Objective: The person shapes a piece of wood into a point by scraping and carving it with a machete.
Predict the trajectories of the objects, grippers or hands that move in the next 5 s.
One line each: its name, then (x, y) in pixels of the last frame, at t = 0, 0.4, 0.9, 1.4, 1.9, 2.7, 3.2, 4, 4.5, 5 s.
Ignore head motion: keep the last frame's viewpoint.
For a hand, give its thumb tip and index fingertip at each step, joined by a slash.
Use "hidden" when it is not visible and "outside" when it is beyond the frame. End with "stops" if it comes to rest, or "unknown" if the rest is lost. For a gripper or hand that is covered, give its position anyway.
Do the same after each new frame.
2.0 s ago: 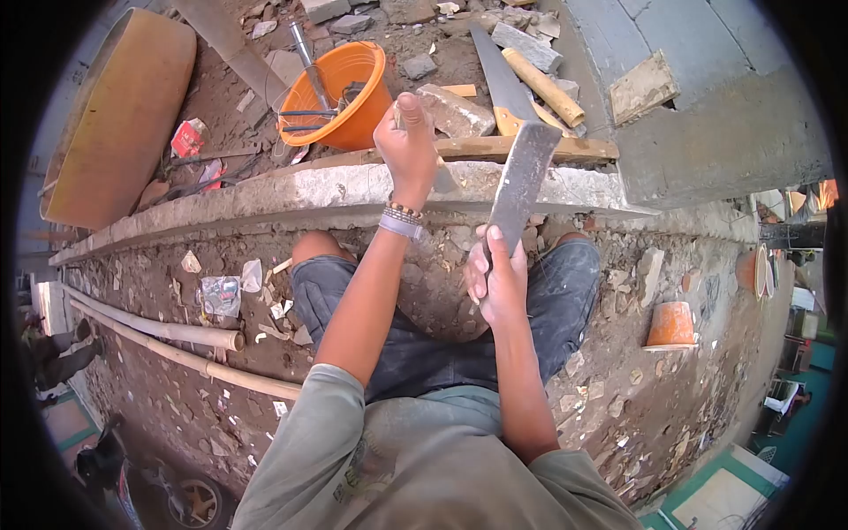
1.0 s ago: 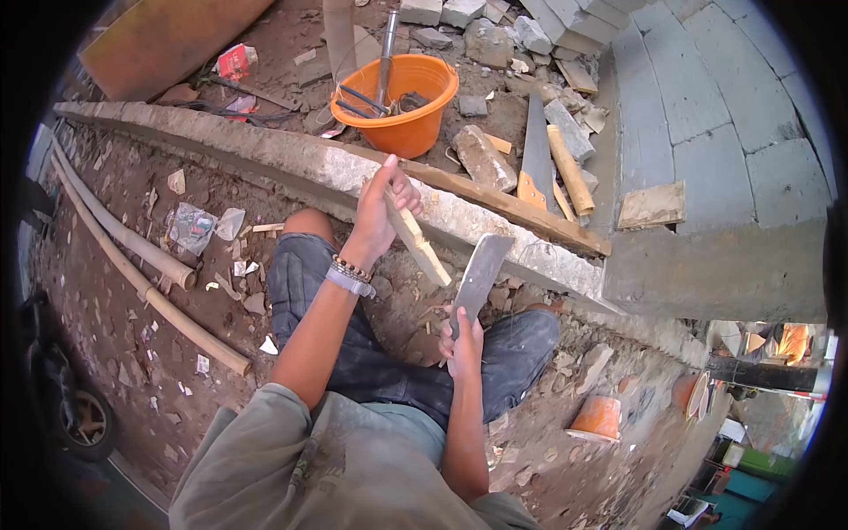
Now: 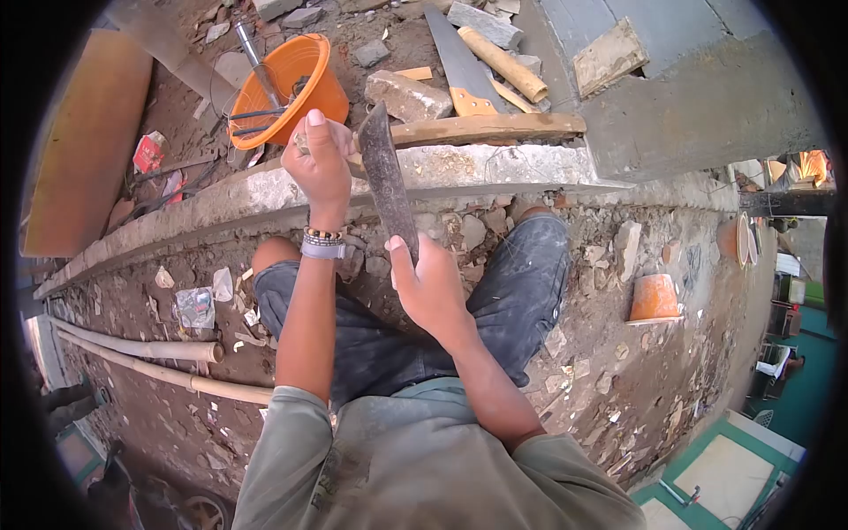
steel machete: (392, 201) (387, 205) (375, 156) (382, 191) (380, 189) (403, 205) (397, 210) (392, 176) (391, 169) (379, 184)
short pale piece of wood: (347, 162) (349, 159) (357, 160) (358, 166) (365, 168) (357, 180) (365, 177) (367, 171) (366, 176) (344, 178)
left hand: (311, 112)/(332, 144) (310, 115)/(329, 151) (316, 115)/(339, 149) (307, 124)/(331, 159) (318, 131)/(340, 160) (300, 148)/(327, 175) (313, 140)/(337, 167) (314, 136)/(339, 174) (324, 145)/(346, 172) (285, 150)/(308, 180)
right hand: (397, 240)/(404, 256) (390, 258)/(401, 269) (377, 200)/(389, 210) (385, 246)/(396, 254) (382, 246)/(393, 250) (408, 250)/(413, 251) (400, 261)/(411, 269) (382, 222)/(390, 234) (381, 207)/(388, 217) (372, 230)/(376, 240)

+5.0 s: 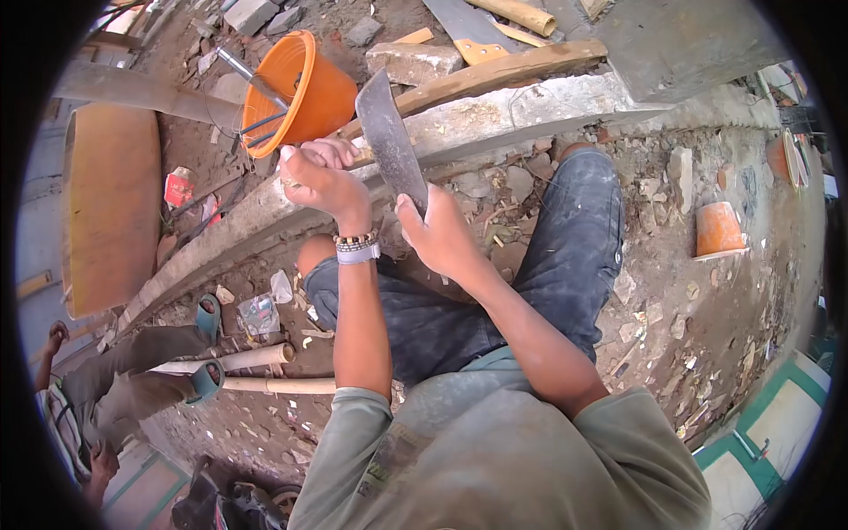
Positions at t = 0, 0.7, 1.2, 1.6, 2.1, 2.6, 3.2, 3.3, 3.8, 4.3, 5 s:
steel machete: (398, 154) (404, 158) (407, 180) (396, 165) (428, 140) (421, 174) (417, 152) (420, 175) (419, 158) (415, 186) (431, 154)
short pale piece of wood: (354, 158) (356, 155) (366, 148) (365, 145) (373, 154) (379, 150) (382, 145) (380, 146) (388, 155) (371, 153) (378, 145)
left hand: (285, 148)/(318, 170) (284, 142)/(321, 162) (301, 130)/(340, 150) (302, 128)/(338, 147) (304, 143)/(342, 157) (313, 136)/(354, 157) (323, 130)/(356, 150) (318, 127)/(351, 147) (330, 132)/(362, 155) (305, 139)/(340, 163) (307, 129)/(340, 150)
right hand: (401, 203)/(409, 212) (415, 204)/(424, 211) (429, 241)/(441, 236) (411, 223)/(426, 218) (435, 190)/(443, 195) (437, 231)/(450, 227) (423, 205)/(431, 213) (424, 229)/(434, 234) (421, 211)/(430, 215) (419, 236)/(424, 243) (435, 208)/(438, 219)

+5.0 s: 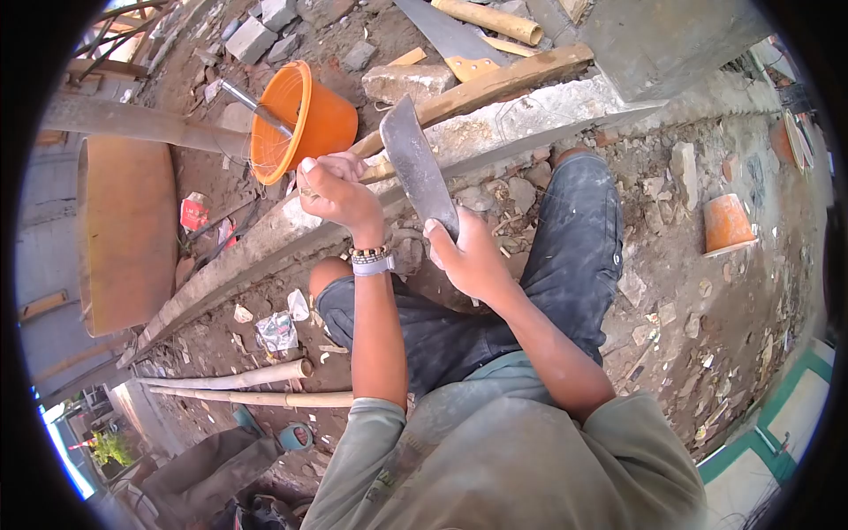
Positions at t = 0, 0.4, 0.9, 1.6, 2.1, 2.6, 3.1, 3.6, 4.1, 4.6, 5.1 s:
steel machete: (421, 176) (411, 192) (406, 187) (412, 190) (400, 160) (409, 183) (404, 201) (396, 193) (374, 157) (389, 179) (404, 193)
short pale piece of wood: (370, 172) (367, 177) (373, 177) (374, 171) (372, 172) (370, 164) (364, 169) (367, 171) (350, 178) (365, 178) (374, 172)
left hand: (304, 162)/(336, 179) (302, 164)/(336, 183) (308, 165)/(341, 184) (313, 152)/(348, 178) (317, 156)/(351, 184) (312, 148)/(342, 168) (302, 148)/(332, 177) (309, 151)/(339, 170) (288, 170)/(315, 188) (307, 162)/(342, 183) (315, 153)/(348, 178)
right hand: (428, 227)/(433, 236) (427, 240)/(438, 239) (416, 234)/(427, 233) (417, 232)/(429, 237) (405, 212)/(415, 215) (413, 230)/(420, 238) (421, 260)/(432, 256) (407, 250)/(422, 248) (384, 200)/(399, 203) (405, 233)/(420, 225) (420, 257)/(434, 248)

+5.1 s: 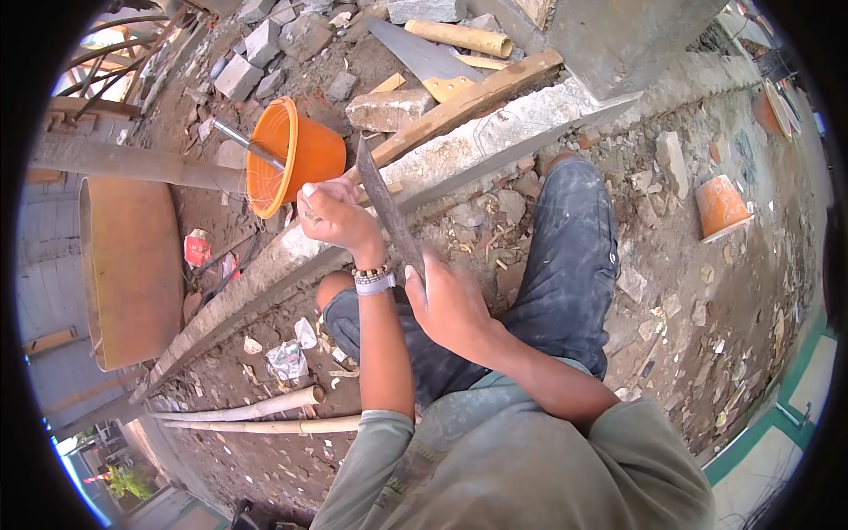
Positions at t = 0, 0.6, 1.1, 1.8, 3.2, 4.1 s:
steel machete: (390, 216) (361, 181) (366, 200) (440, 228) (461, 190) (456, 198)
short pale piece of wood: (359, 199) (351, 201) (347, 201) (334, 204) (352, 225) (343, 321)
left hand: (303, 186)/(336, 207) (296, 195)/(322, 208) (291, 199)/(320, 209) (261, 202)/(297, 208) (270, 227)/(286, 224) (289, 303)/(306, 281)
right hand: (410, 274)/(423, 265) (380, 243)/(394, 239) (387, 258)/(401, 248) (451, 282)/(455, 284) (475, 224)/(475, 236) (464, 212)/(459, 239)

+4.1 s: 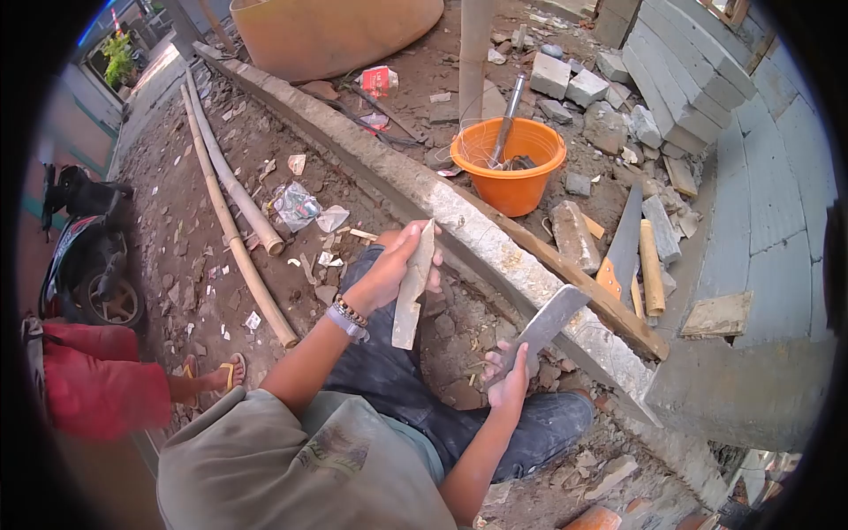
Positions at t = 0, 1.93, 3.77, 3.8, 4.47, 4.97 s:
steel machete: (538, 333) hidden (549, 303) (547, 307) stops
short pale piece of wood: (415, 285) hidden (362, 288) (361, 290) (369, 294) (370, 298)

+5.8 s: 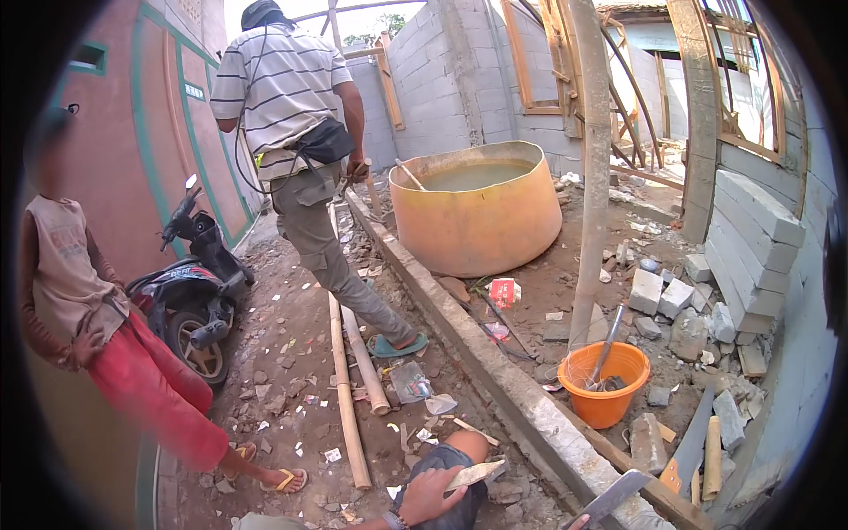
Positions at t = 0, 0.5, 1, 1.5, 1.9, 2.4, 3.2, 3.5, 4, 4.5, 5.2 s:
right hand: (583, 513)/outside (583, 513)/outside (586, 511)/(571, 519) (584, 506)/(568, 515) (582, 506)/(566, 514) (579, 512)/(559, 522) (581, 514)/(562, 527) (579, 510)/(564, 528) (578, 511)/(556, 529) (577, 511)/outside (578, 511)/(553, 523)

